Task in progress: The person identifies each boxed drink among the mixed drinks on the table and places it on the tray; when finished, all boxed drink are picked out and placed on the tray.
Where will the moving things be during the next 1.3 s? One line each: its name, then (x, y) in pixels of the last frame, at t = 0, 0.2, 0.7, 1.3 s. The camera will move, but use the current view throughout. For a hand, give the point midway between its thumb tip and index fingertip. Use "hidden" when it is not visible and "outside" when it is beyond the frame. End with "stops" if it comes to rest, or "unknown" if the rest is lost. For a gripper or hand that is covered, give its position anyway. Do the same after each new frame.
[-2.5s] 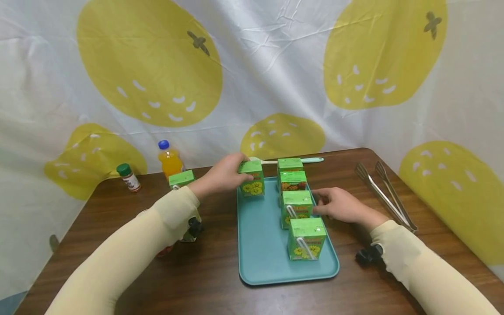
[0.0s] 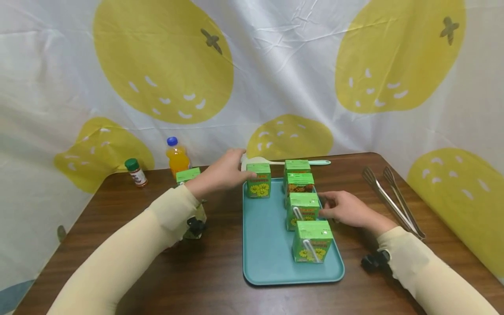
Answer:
left hand: (254, 160) (249, 156) (228, 153) (198, 160)

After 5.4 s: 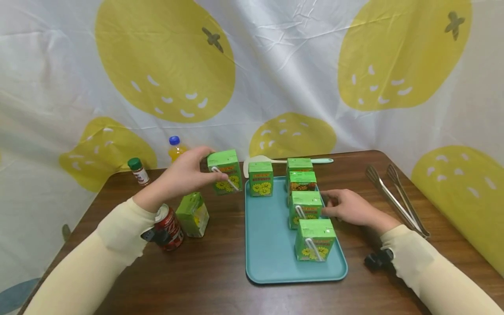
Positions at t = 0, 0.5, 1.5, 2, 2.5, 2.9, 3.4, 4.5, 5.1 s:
green chrysanthemum tea carton with straw: (225, 171) (247, 187) (261, 197) stops
left hand: (229, 169) (249, 185) (264, 189) (266, 189) (264, 186) (260, 187) (240, 184) (200, 201) (199, 210)

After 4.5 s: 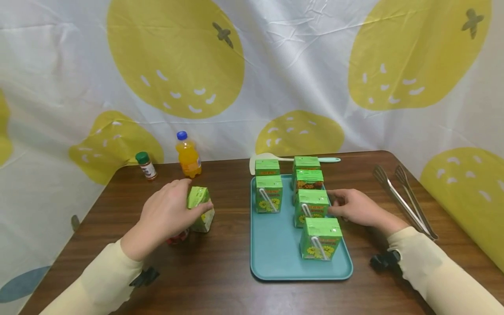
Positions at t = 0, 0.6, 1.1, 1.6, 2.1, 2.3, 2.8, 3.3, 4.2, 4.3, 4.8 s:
pale lime-green drink carton: (201, 209) (202, 208) (202, 208) (203, 207) (205, 205) (205, 204) (205, 202) (205, 202) (207, 201) (209, 199) (223, 195)
left hand: (206, 197) (206, 206) (205, 207) (205, 205) (205, 203) (205, 200) (210, 198) (208, 200) (207, 198) (209, 196) (220, 192)

